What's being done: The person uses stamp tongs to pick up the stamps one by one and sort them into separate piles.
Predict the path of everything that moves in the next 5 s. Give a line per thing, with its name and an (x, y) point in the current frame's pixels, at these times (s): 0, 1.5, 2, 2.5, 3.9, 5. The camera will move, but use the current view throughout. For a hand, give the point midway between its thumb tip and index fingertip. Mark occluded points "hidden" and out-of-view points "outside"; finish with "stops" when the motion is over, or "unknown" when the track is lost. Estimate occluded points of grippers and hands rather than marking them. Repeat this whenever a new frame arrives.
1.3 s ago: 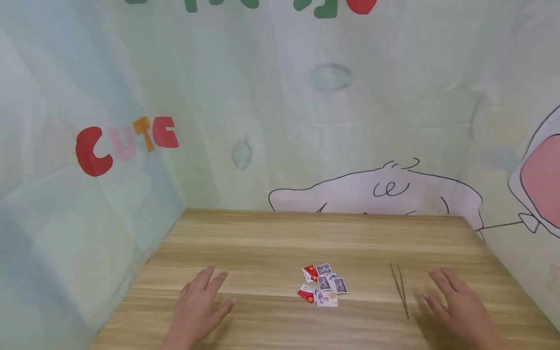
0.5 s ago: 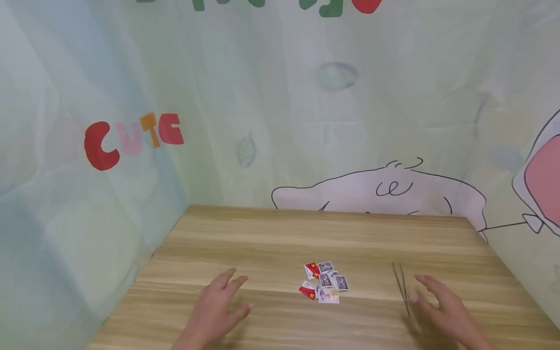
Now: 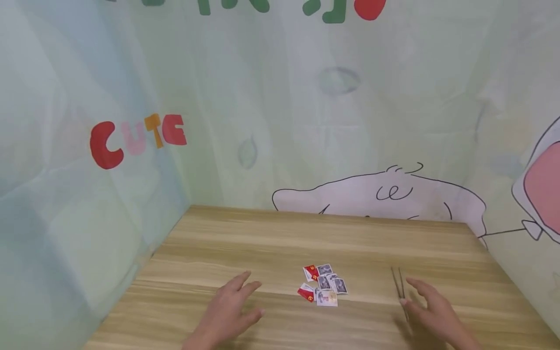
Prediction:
metal stamp tongs: (401, 291) (401, 289) (399, 288) (398, 286) (393, 284) (392, 283)
left hand: (252, 294) (290, 305) (294, 302) (302, 300) (309, 312) (310, 313)

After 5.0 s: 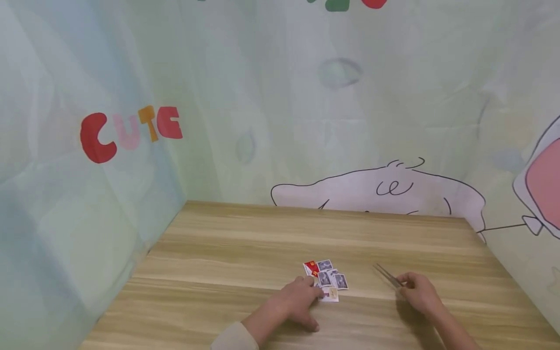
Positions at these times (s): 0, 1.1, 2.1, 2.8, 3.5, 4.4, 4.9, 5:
metal stamp tongs: (393, 279) (392, 286) (380, 296) (368, 301) (356, 298) (359, 301) (363, 304) (363, 305)
right hand: (387, 283) (387, 289) (375, 298) (363, 304) (349, 300) (352, 301) (356, 305) (356, 304)

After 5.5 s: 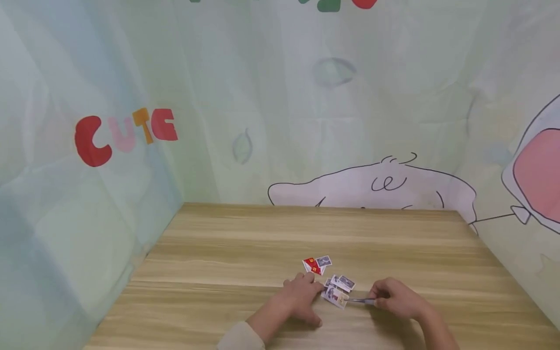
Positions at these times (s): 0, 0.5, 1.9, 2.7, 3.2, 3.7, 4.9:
metal stamp tongs: (367, 300) (371, 293) (368, 258) (357, 249) (352, 249) (352, 246) (355, 253)
cream illustrated stamp: (337, 296) (342, 287) (343, 247) (337, 237) (332, 240) (333, 237) (336, 235)
right hand: (361, 300) (366, 293) (362, 261) (351, 252) (347, 252) (347, 248) (351, 257)

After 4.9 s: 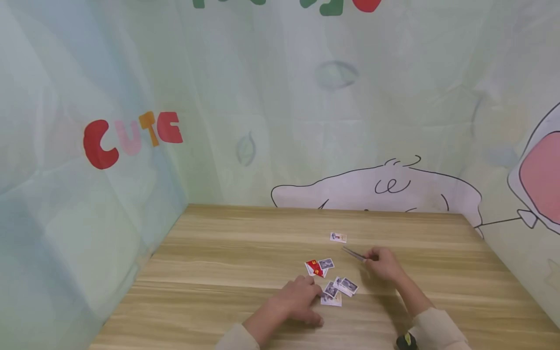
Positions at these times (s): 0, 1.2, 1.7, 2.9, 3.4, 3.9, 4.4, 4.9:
metal stamp tongs: (358, 256) (351, 267) (354, 265) (349, 268) (349, 271) (354, 270) (362, 268) (373, 268)
dark gray stamp: (326, 263) (326, 263) (326, 263) (326, 263) (326, 265) (331, 264) (338, 261) (350, 260)
left hand: (311, 307) (306, 284) (312, 276) stops
right hand: (353, 260) (344, 269) (348, 267) (342, 270) (345, 271) (350, 270) (356, 269) (366, 269)

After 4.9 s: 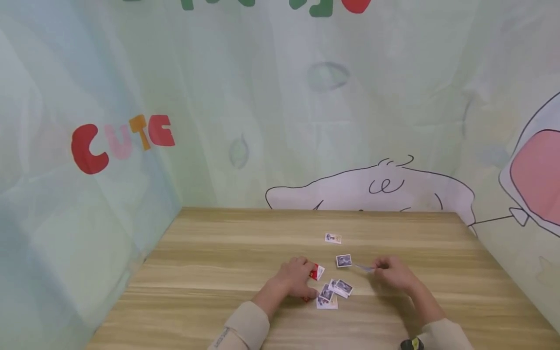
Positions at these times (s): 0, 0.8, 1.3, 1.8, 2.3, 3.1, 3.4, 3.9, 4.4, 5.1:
metal stamp tongs: (367, 268) (381, 265) (388, 262) (393, 259) (398, 258) (398, 257) (397, 256) (390, 254) (391, 256) (396, 247)
dark gray stamp: (344, 261) (358, 254) (366, 249) (373, 246) (377, 246) (379, 247) (379, 244) (371, 243) (374, 244) (379, 241)
left hand: (306, 279) (305, 279) (301, 280) (301, 287) stops
right hand: (361, 270) (376, 266) (382, 263) (390, 261) (393, 261) (394, 260) (393, 259) (385, 257) (387, 258) (390, 251)

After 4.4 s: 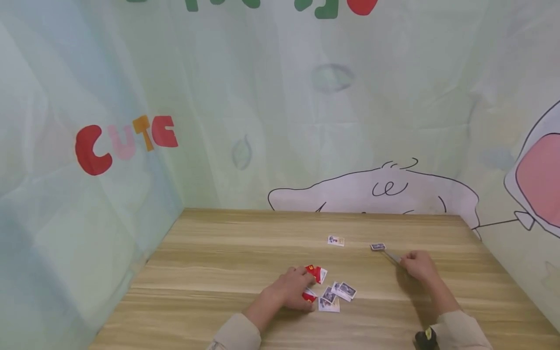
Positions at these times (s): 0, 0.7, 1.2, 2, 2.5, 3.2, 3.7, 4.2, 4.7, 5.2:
metal stamp tongs: (395, 259) (400, 250) (403, 253) (387, 258) (374, 260) (362, 262) (353, 265) (348, 272) (343, 273) (341, 275)
right hand: (390, 261) (394, 254) (396, 256) (381, 263) (369, 265) (357, 266) (348, 268) (344, 275) (339, 276) (336, 277)

